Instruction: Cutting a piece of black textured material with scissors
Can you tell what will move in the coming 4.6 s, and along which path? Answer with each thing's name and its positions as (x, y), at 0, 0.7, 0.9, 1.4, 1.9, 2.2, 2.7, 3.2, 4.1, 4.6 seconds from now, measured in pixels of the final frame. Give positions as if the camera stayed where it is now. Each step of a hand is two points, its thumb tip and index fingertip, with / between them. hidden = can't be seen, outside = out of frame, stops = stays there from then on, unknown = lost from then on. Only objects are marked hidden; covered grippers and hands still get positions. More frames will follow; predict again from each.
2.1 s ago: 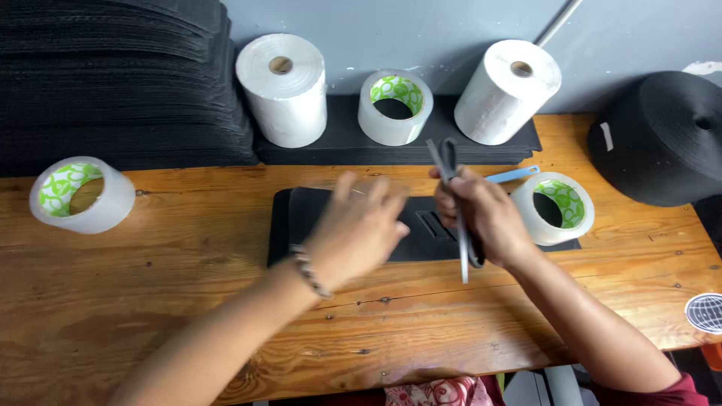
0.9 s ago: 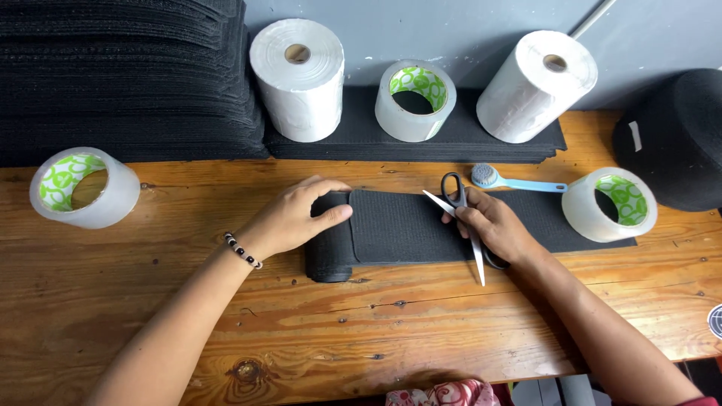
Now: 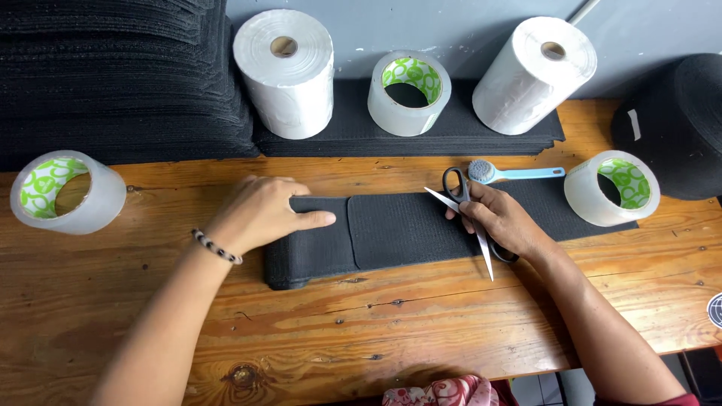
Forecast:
black-handled scissors: (469, 214) (468, 215) (468, 215) (466, 214) (465, 215) (428, 237) (392, 255) stops
long black textured strip with a rolled end: (404, 229) (402, 232) (402, 233) (402, 233) (401, 232) (388, 222) (400, 216) (406, 215) stops
left hand: (333, 210)/(306, 213) (341, 234)/(347, 212) (342, 233)/(349, 202) (347, 229)/(350, 200) (345, 231)/(350, 205) (345, 232)/(346, 208) (331, 222)/(341, 197) (303, 221)/(307, 192) (325, 210)/(327, 192) (349, 199)/(344, 203)
right hand: (461, 209)/(450, 210) (461, 209)/(450, 211) (461, 210)/(449, 211) (459, 210)/(450, 210) (458, 212)/(448, 209) (421, 240)/(407, 219) (393, 261)/(378, 231) (393, 256)/(385, 239) (394, 255)/(393, 244) (398, 255)/(395, 244)

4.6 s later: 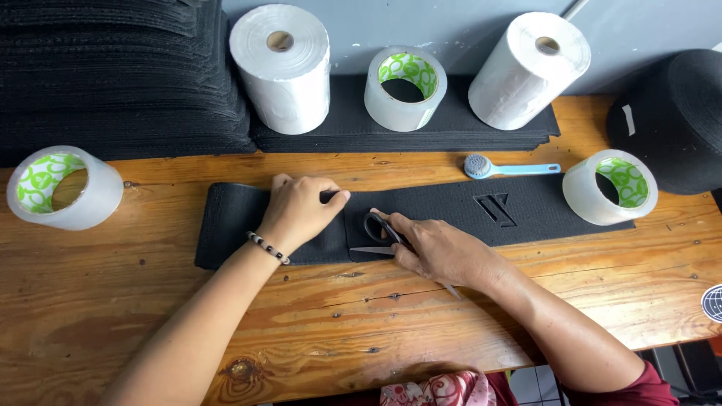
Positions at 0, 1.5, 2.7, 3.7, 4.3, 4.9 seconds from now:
black-handled scissors: (394, 245) (406, 283) (412, 297) (412, 297) (414, 306) (451, 295)
long black textured strip with a rolled end: (406, 206) (400, 219) (412, 224) stops
left hand: (347, 193)/(342, 197) (340, 200)/(338, 196) (353, 206)/(351, 200) stops
right hand: (396, 248)/(393, 237) (400, 281)/(392, 277) (465, 242)/(467, 200) (468, 202)/(462, 195) (410, 293)/(392, 288) (489, 296)/(449, 283)

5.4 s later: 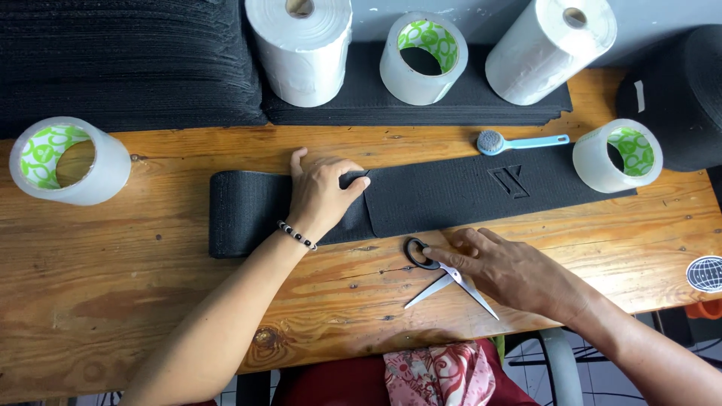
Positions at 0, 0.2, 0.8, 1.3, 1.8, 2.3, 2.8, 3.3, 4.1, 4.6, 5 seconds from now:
black-handled scissors: (451, 273) (450, 274) (449, 275) (445, 271) (436, 272) (434, 273) (475, 274) (485, 292) (531, 205) (426, 176) (427, 183)
right hand: (473, 271)/(431, 253) (493, 272)/(434, 259) (493, 271)/(439, 256) (480, 274)/(438, 253) (475, 273)/(438, 255) (471, 274)/(411, 250) (492, 250)/(471, 253) (515, 285)/(498, 271) (541, 257)/(502, 247) (415, 194)/(398, 206) (414, 206)/(396, 212)

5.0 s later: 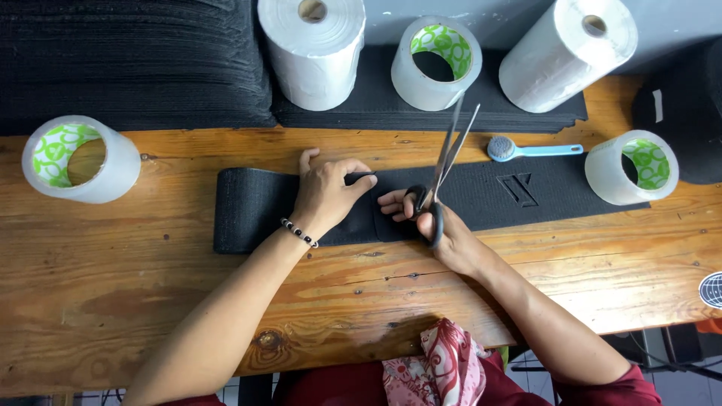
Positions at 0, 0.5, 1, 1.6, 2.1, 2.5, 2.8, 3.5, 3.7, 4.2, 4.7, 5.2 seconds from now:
black-handled scissors: (435, 189) (414, 207) (409, 228) (415, 218) (419, 210) (417, 257) (434, 271) (428, 198) (426, 200) (426, 212) (429, 297) (395, 275)
right hand: (422, 215)/(403, 220) (401, 246)/(397, 230) (404, 269)/(395, 241) (410, 256)/(409, 252) (407, 235)/(404, 243) (419, 276)/(415, 309) (458, 307)/(441, 327) (425, 218)/(405, 238) (422, 223)/(402, 242) (414, 233)/(401, 254) (449, 306)/(445, 350) (409, 283)/(402, 324)

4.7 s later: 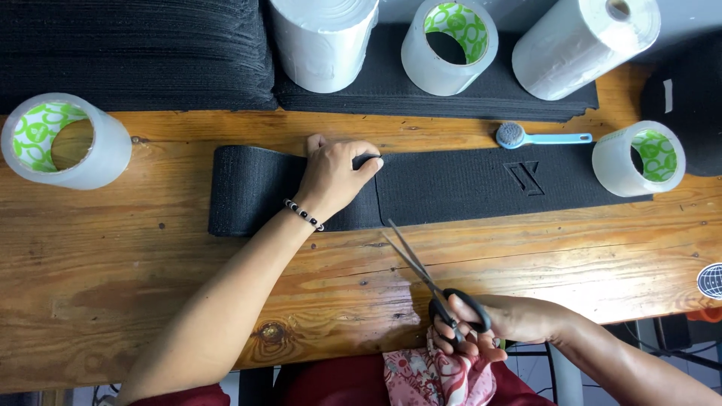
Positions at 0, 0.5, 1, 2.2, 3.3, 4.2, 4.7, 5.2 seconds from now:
black-handled scissors: (434, 289) (401, 267) (403, 266) (398, 250) stops
right hand: (456, 298)/(450, 342) (417, 275)/(407, 316) (419, 283)/(403, 317) (417, 264)/(392, 301) (410, 267)/(391, 300) stops

